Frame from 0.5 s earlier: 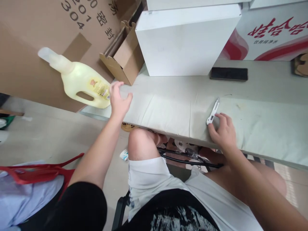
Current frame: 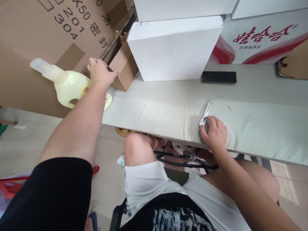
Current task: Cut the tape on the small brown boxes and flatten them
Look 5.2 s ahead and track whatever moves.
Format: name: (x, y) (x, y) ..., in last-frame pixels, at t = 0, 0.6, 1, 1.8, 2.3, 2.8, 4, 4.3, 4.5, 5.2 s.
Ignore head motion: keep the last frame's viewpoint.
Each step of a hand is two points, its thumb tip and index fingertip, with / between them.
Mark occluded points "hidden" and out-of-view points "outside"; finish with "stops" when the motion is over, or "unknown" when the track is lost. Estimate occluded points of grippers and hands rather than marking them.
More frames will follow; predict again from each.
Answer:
small brown cardboard box: (122, 64) (121, 67) (135, 96) (173, 113) (182, 109) (180, 117) (183, 115) (183, 116) stops
left hand: (121, 79)/(109, 67) (114, 75)/(115, 75) (116, 111)/(122, 113) (143, 122)/(144, 125) (173, 113)/(176, 101) (180, 127)/(178, 119) (172, 129)/(179, 120) (150, 114)/(154, 106) (153, 117)/(164, 107) (167, 130)/(170, 115)
right hand: (202, 125)/(205, 118) (202, 125)/(204, 118) (203, 125)/(205, 118) (203, 124)/(204, 117) (208, 124)/(207, 117) (220, 127)/(219, 120) (235, 141)/(210, 120) (212, 130)/(206, 124) (219, 135)/(207, 131) (212, 132)/(229, 116)

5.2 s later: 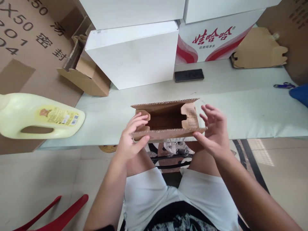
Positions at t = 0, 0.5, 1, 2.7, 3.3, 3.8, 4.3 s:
white utility knife: hidden hidden hidden (188, 116) (196, 110) (224, 146) (184, 143)
small brown cardboard box: (166, 121) (164, 119) (164, 120) (171, 126) (171, 126) (172, 125) (167, 125)
left hand: (147, 141)/(149, 123) (146, 125)/(148, 115) (158, 137)/(153, 115) (163, 98)/(159, 104) (153, 102)/(159, 98) stops
right hand: (191, 132)/(201, 113) (185, 121)/(178, 117) (185, 120)/(179, 117) (196, 137)/(195, 123) (198, 123)/(199, 114) (234, 137)/(223, 134) (175, 133)/(172, 125)

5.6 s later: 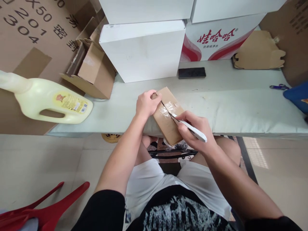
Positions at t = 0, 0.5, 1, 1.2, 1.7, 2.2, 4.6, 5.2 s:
white utility knife: (190, 127) (202, 114) (199, 108) stops
small brown cardboard box: (169, 116) (173, 118) (173, 119) (168, 118) (169, 120) (164, 123) (174, 119) (175, 113)
left hand: (159, 95)/(159, 96) (159, 94)/(159, 97) (157, 92)/(158, 99) (156, 91)/(157, 99) (153, 91)/(151, 99) (143, 102)/(135, 109) (142, 108)/(137, 104) (162, 134)/(161, 127)
right hand: (180, 124)/(177, 123) (199, 117)/(198, 108) (196, 116)/(195, 106) (177, 123)/(174, 110) (174, 126)/(176, 107) (177, 128)/(174, 115) (203, 126)/(205, 121) (195, 129)/(195, 127)

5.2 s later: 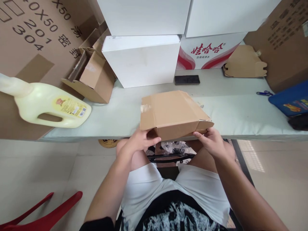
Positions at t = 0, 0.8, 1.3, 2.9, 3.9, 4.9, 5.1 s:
small brown cardboard box: (173, 116) (167, 136) (165, 134) (267, 86) (239, 63) stops
small brown cardboard box: (92, 78) (92, 78) (92, 78) (92, 78) (92, 78) (122, 97) (154, 110)
left hand: (161, 137)/(159, 131) (145, 155)/(139, 144) (144, 141)/(137, 141) (152, 98)/(157, 102) (129, 92)/(132, 99) (52, 105)/(68, 112) (106, 93)/(109, 91)
right hand: (192, 132)/(192, 130) (206, 124)/(193, 121) (189, 130)/(186, 125) (242, 114)/(251, 115) (180, 89)/(180, 85) (132, 99)/(131, 104) (170, 113)/(164, 118)

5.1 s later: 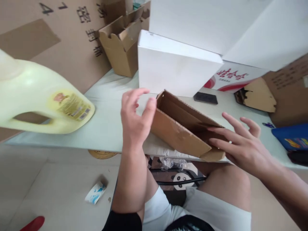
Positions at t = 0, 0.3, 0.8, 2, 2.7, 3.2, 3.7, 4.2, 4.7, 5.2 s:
white utility knife: (215, 134) (215, 134) (215, 134) (215, 134) (215, 134) (215, 134) (215, 134) (210, 135) (247, 144) (219, 148)
small brown cardboard box: (185, 127) (194, 131) (189, 124) (184, 128) (201, 116) (197, 128) (191, 134) stops
left hand: (152, 100)/(151, 97) (174, 119)/(182, 110) (176, 118)/(175, 109) (168, 106)/(172, 109) unknown
right hand: (221, 139)/(210, 143) (232, 149)/(218, 142) (205, 131)/(209, 124) (186, 153)/(201, 127) (230, 157)/(269, 122) (218, 119)/(225, 103) (202, 124)/(203, 110) (214, 138)/(212, 136) (251, 135)/(233, 130) (204, 136)/(204, 132)

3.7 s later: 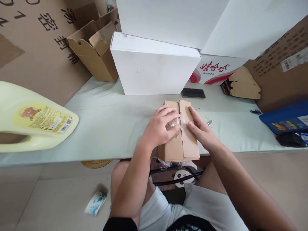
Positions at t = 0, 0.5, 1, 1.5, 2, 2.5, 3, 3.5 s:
white utility knife: (208, 123) (200, 129) (226, 137) (201, 144) (200, 144) (207, 151) stops
right hand: (188, 120)/(188, 107) (204, 132)/(202, 131) (227, 128)/(212, 124) (187, 134)/(187, 129) (186, 133)/(186, 131) (191, 141)/(192, 142) stops

